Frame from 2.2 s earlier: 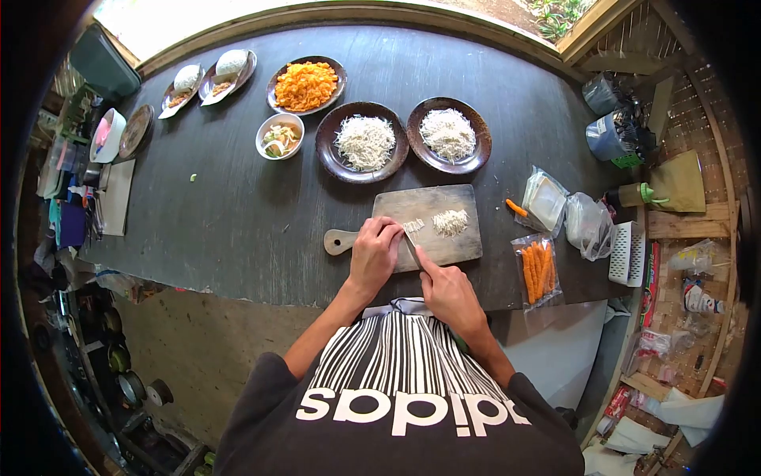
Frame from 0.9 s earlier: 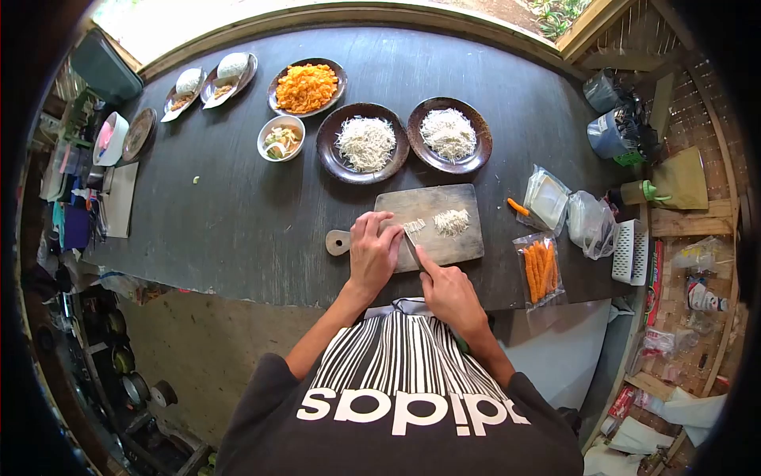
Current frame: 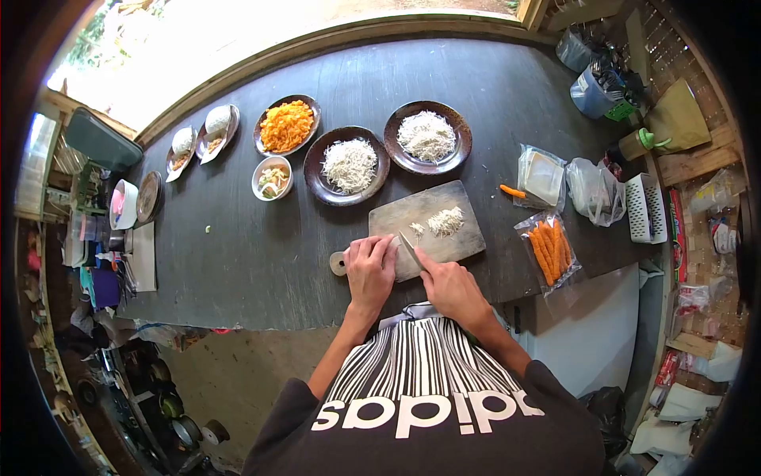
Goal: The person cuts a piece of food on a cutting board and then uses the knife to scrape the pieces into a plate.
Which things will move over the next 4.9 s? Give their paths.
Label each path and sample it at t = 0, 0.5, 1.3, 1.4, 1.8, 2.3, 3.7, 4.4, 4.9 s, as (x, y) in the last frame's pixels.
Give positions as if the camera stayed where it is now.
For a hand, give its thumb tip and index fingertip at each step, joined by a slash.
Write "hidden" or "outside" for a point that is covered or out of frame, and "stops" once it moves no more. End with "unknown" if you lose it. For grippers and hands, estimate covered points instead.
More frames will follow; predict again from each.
small kitchen knife: (410, 249) (419, 249) (423, 239) (418, 238) (418, 237) (419, 242) stops
white food piece: (395, 242) (398, 241) (409, 232) stops
left hand: (394, 247)/(390, 233) (393, 249)/(393, 235) (407, 239)/(407, 229) stops
right hand: (425, 272)/(420, 245) (433, 273)/(428, 247) (436, 260)/(430, 235) (434, 260)/(427, 236) (433, 259)/(425, 234) (437, 265)/(423, 235) stops

